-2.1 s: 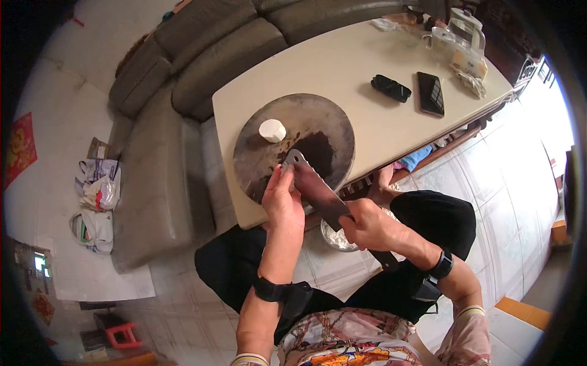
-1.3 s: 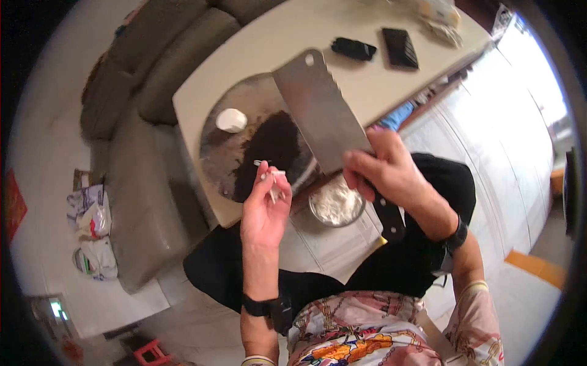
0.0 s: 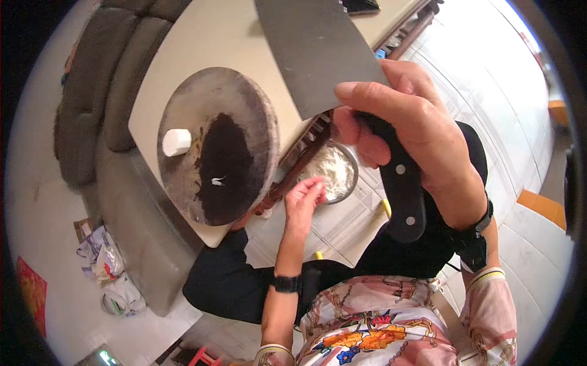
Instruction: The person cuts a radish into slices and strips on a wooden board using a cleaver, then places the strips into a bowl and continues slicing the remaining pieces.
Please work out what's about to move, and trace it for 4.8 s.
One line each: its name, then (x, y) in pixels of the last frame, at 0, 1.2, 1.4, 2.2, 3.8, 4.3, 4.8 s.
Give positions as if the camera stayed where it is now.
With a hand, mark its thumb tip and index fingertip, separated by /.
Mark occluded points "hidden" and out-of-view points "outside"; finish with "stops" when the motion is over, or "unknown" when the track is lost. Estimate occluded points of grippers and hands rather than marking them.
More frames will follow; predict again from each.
steel cleaver with black handle: (338, 78) (336, 88) (331, 90) (340, 105) (231, 145) (218, 155) (210, 161)
white radish chunk: (176, 142) (176, 142) (176, 142) (176, 142) (200, 183) hidden hidden
small radish slivers: (218, 181) (215, 196) (214, 194) (304, 233) hidden hidden hidden
left hand: (316, 183)/(317, 179) (213, 191)/(211, 187) (212, 187)/(210, 182) (285, 222)/(283, 220) (216, 182)/(182, 172) unknown
right hand: (342, 97)/(353, 123) (343, 109)/(350, 143) (341, 111)/(351, 145) (337, 117)/(357, 156) (236, 184)/(255, 205) unknown

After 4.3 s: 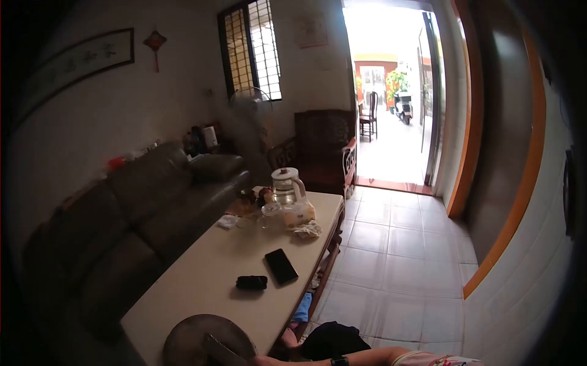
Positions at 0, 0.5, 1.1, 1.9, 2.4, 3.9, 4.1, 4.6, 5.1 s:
steel cleaver with black handle: (231, 354) (219, 362) (227, 360) outside outside (215, 363) (219, 337) (235, 332) (216, 344)
white radish chunk: hidden hidden outside outside outside outside outside (191, 365) (191, 365)

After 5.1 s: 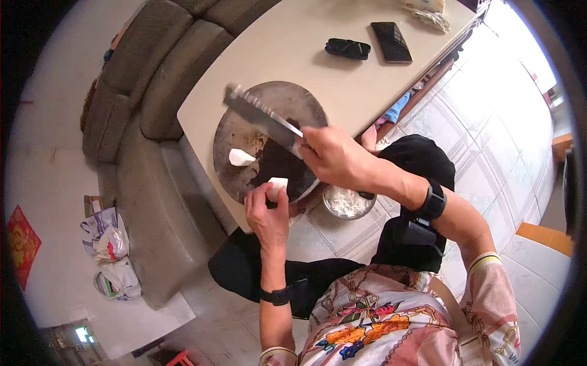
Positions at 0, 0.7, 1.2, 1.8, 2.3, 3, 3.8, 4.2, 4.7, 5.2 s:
steel cleaver with black handle: (275, 126) (275, 186) (261, 177) (266, 186) (259, 186) (260, 188) (252, 183) (255, 187) (257, 194) (251, 178)
left hand: (283, 188)/(271, 183) (281, 188)/(265, 182) (283, 190)/(271, 191) (285, 191)/(268, 187) (286, 193)/(268, 190) (282, 200)/(273, 193) (281, 195)/(274, 191) (281, 198)/(273, 191) (287, 202)/(275, 194) (281, 195)/(274, 192)
right hand: (304, 150)/(314, 147) (324, 198)/(312, 177) (306, 190)/(299, 178) (315, 198)/(302, 177) (303, 198)/(287, 178) (309, 198)/(297, 182) (292, 194)/(284, 183) (305, 194)/(298, 187) (309, 201)/(292, 180) (292, 187)/(288, 181)

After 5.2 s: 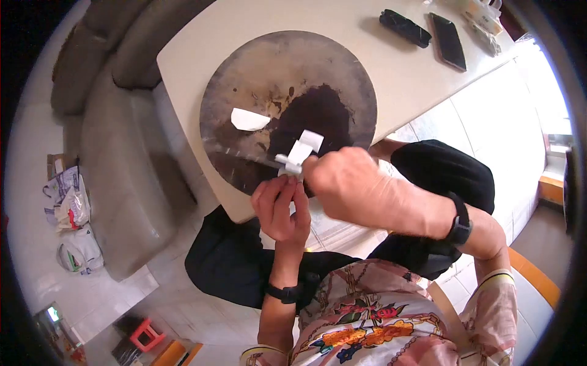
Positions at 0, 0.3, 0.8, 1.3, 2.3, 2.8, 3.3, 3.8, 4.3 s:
steel cleaver with black handle: (266, 162) (275, 189) (272, 189) (288, 148) (268, 174) (282, 197) (275, 189) (273, 166) (272, 194)
right hand: (326, 185)/(322, 177) (351, 212)/(342, 196) (338, 213)/(331, 193) (345, 174)/(344, 167) (322, 197)/(322, 192) (351, 221)/(350, 209) (336, 213)/(331, 198) (336, 194)/(337, 187) (342, 215)/(336, 206)

